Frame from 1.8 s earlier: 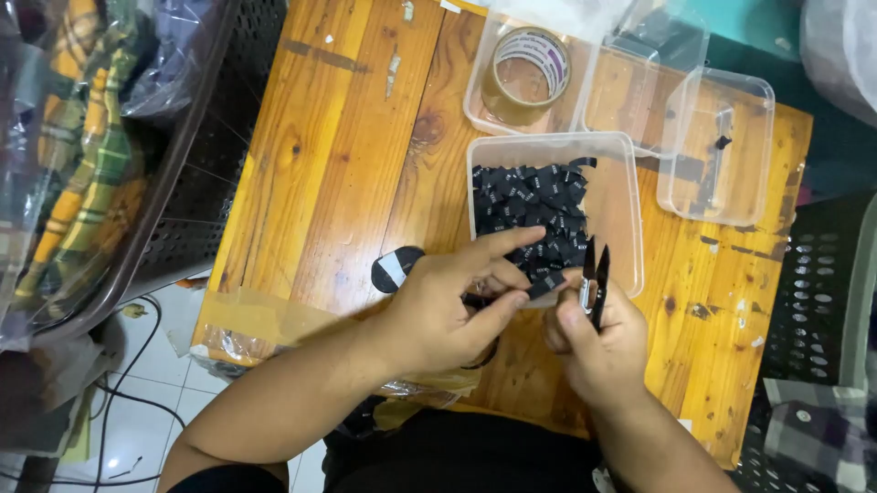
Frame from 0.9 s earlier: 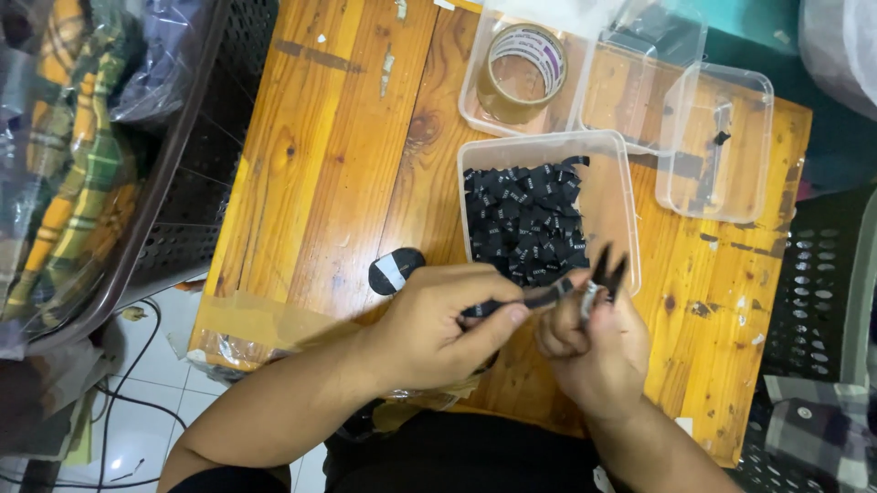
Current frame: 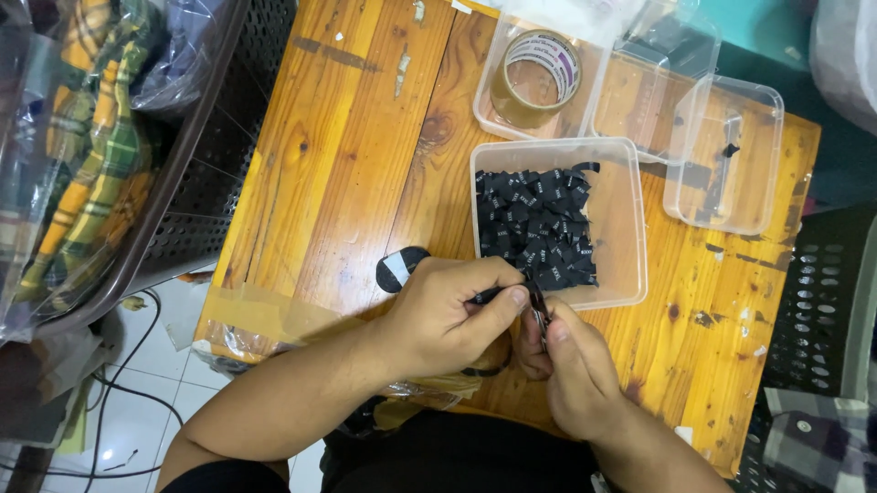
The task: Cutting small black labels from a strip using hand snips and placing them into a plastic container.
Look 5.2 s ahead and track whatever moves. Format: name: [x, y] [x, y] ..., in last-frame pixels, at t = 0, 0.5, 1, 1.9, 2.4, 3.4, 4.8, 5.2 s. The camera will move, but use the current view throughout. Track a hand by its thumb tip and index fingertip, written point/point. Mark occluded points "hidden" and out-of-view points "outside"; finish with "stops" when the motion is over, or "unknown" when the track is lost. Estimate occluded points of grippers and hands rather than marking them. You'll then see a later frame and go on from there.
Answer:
black hand snips: [539, 308] [536, 306] [534, 307] [538, 313] [534, 308] [532, 310] [567, 308] [553, 306]
black label strip: [495, 293] [492, 294] [489, 296] [487, 296] [486, 296] [485, 296] [481, 276] [489, 276]
left hand: [522, 291]/[522, 305] [524, 292]/[528, 310] [523, 291]/[524, 316] [523, 291]/[524, 317] [524, 290]/[524, 319] [518, 292]/[521, 313] [503, 273]/[520, 246] [515, 282]/[517, 237]
right hand: [554, 323]/[530, 354] [552, 322]/[531, 353] [549, 322]/[529, 353] [551, 324]/[531, 354] [549, 322]/[529, 352] [545, 324]/[528, 357] [582, 319]/[536, 321] [570, 317]/[526, 327]

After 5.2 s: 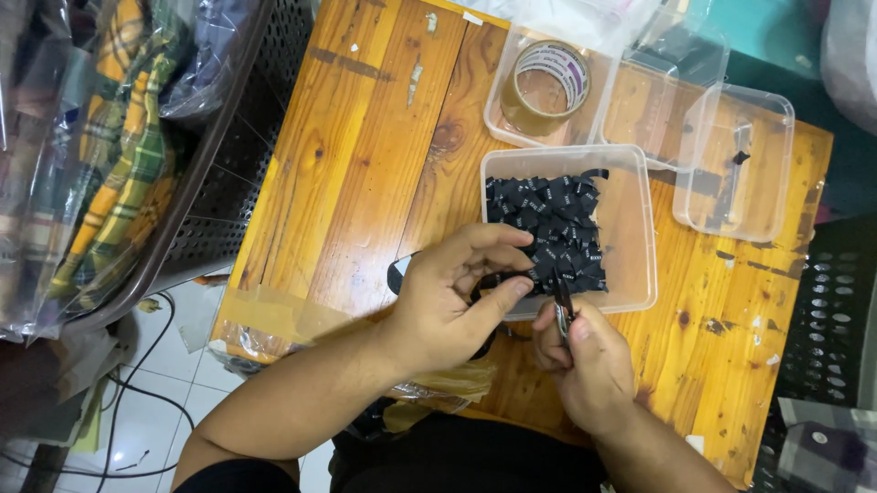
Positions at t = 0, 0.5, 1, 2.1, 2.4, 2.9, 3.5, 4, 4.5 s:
black hand snips: [563, 310] [549, 313] [544, 315] [544, 306] stops
left hand: [526, 285]/[527, 241] [526, 282]/[524, 247] [525, 285]/[522, 248] [528, 288]/[519, 247] [529, 289]/[515, 250] [526, 286]/[513, 255] [526, 286]/[508, 260] stops
right hand: [580, 320]/[536, 330] [566, 325]/[536, 346] [561, 325]/[533, 348] [559, 323]/[535, 351] [557, 325]/[535, 348] [557, 323]/[533, 346] [556, 322]/[535, 348] stops

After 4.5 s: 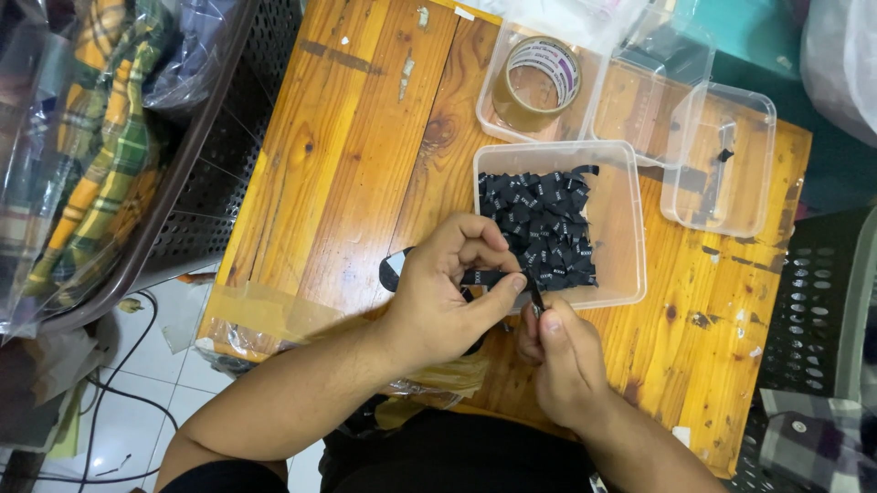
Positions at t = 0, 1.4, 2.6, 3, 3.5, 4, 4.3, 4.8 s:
black hand snips: [536, 299] [631, 296] [542, 304] stops
black label strip: [485, 278] [531, 305] [495, 290] [493, 291] stops
left hand: [520, 279]/[501, 252] [538, 309]/[538, 309] [527, 285]/[525, 301] [525, 286]/[524, 299] [526, 286]/[523, 302] stops
right hand: [549, 316]/[531, 347] [594, 307]/[585, 314] [558, 319]/[533, 348] [556, 318]/[534, 348] [556, 318]/[534, 349] stops

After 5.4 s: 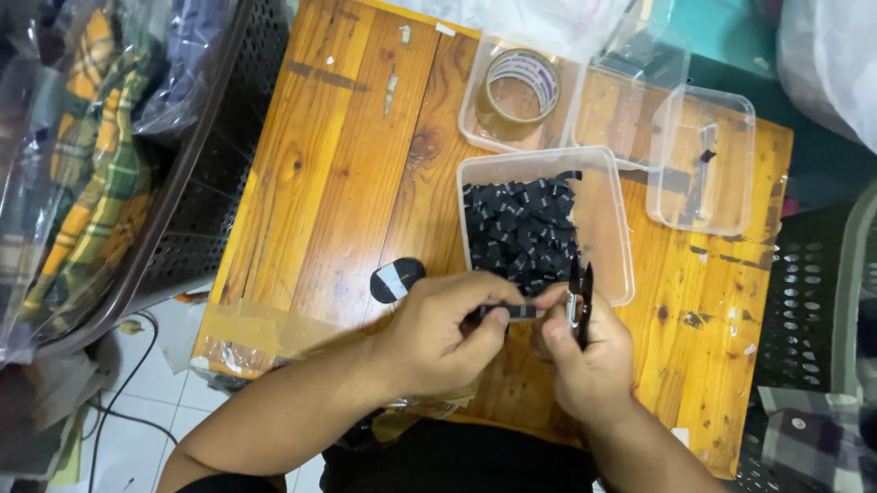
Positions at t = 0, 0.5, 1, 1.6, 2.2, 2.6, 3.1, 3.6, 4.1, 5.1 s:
black hand snips: [580, 301] [595, 300] [612, 302] [532, 318] [525, 312] [524, 309] [522, 311] [523, 309] [573, 309] [530, 320]
black label strip: [506, 312] [505, 314] [511, 312] [486, 289] [481, 301] [480, 302] [477, 304] [478, 297] [521, 316] [485, 289]
left hand: [504, 310]/[521, 315] [509, 314]/[508, 323] [514, 318]/[507, 332] [499, 290]/[508, 296] [509, 300]/[509, 317] [510, 297]/[509, 316] [507, 298]/[507, 321] [505, 291]/[505, 313] [515, 319]/[515, 327] [493, 287]/[499, 299]
right hand: [550, 326]/[538, 308] [552, 313]/[552, 319] [571, 314]/[566, 319] [551, 332]/[528, 359] [545, 334]/[523, 361] [543, 329]/[525, 360] [539, 331]/[519, 360] [539, 330]/[524, 361] [538, 327]/[533, 313] [550, 330]/[524, 358]

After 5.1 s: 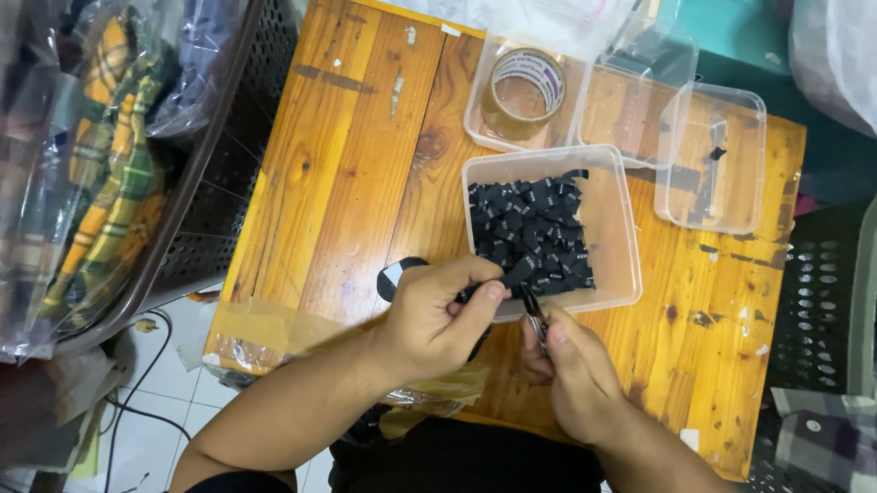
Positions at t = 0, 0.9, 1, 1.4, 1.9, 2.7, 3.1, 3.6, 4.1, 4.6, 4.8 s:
black hand snips: [534, 318] [528, 310] [528, 310] [526, 311] [538, 316] [617, 297] [575, 311] [533, 313] [527, 308] [525, 308] [530, 320]
black label strip: [488, 286] [484, 305] [483, 305] [481, 305] [493, 293] [517, 310] [484, 291] [488, 299] [481, 305] stops
left hand: [496, 284]/[502, 296] [515, 298]/[514, 317] [513, 298]/[512, 317] [513, 297]/[512, 320] [506, 289]/[512, 304] [515, 311]/[517, 322] [502, 287]/[506, 296] [514, 293]/[518, 301] [516, 296]/[518, 318] stops
right hand: [555, 328]/[529, 356] [545, 327]/[525, 360] [544, 329]/[525, 359] [543, 330]/[523, 361] [555, 321]/[533, 353] [576, 310]/[569, 317] [605, 311]/[538, 327] [549, 325]/[523, 354] [545, 326]/[522, 356] [541, 326]/[522, 359] [548, 331]/[522, 357]

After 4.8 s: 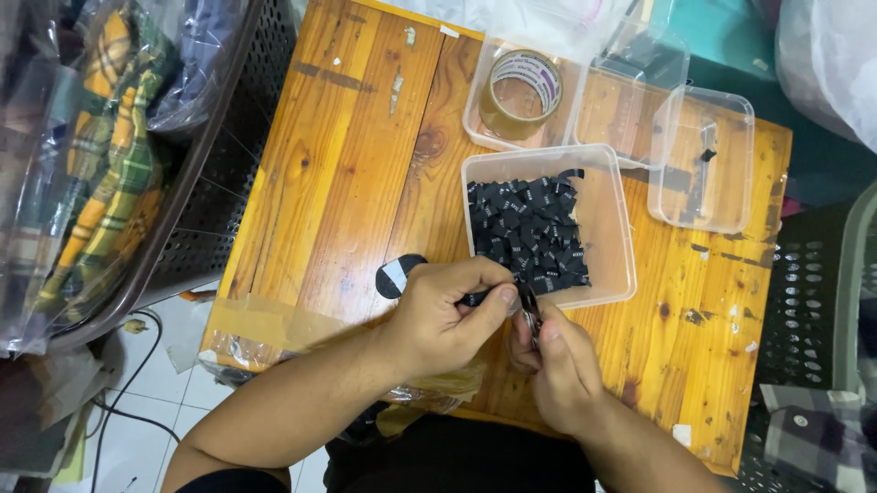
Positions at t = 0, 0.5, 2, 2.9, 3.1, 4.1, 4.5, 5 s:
black hand snips: [530, 314] [527, 308] [524, 305] [526, 306] [526, 306] [611, 294] [603, 294] [536, 311]
black label strip: [480, 297] [479, 297] [478, 297] [481, 299] [481, 299] [519, 311] [514, 297] [489, 284]
left hand: [514, 287]/[518, 309] [512, 287]/[516, 302] [511, 287]/[512, 304] [516, 291]/[514, 311] [513, 291]/[514, 311] [517, 313]/[518, 320] [520, 297]/[519, 309] [504, 281]/[508, 289]
right hand: [548, 324]/[522, 350] [542, 321]/[520, 350] [539, 321]/[522, 353] [541, 322]/[522, 351] [540, 321]/[522, 351] [569, 307]/[564, 309] [625, 306]/[560, 289] [551, 325]/[527, 348]

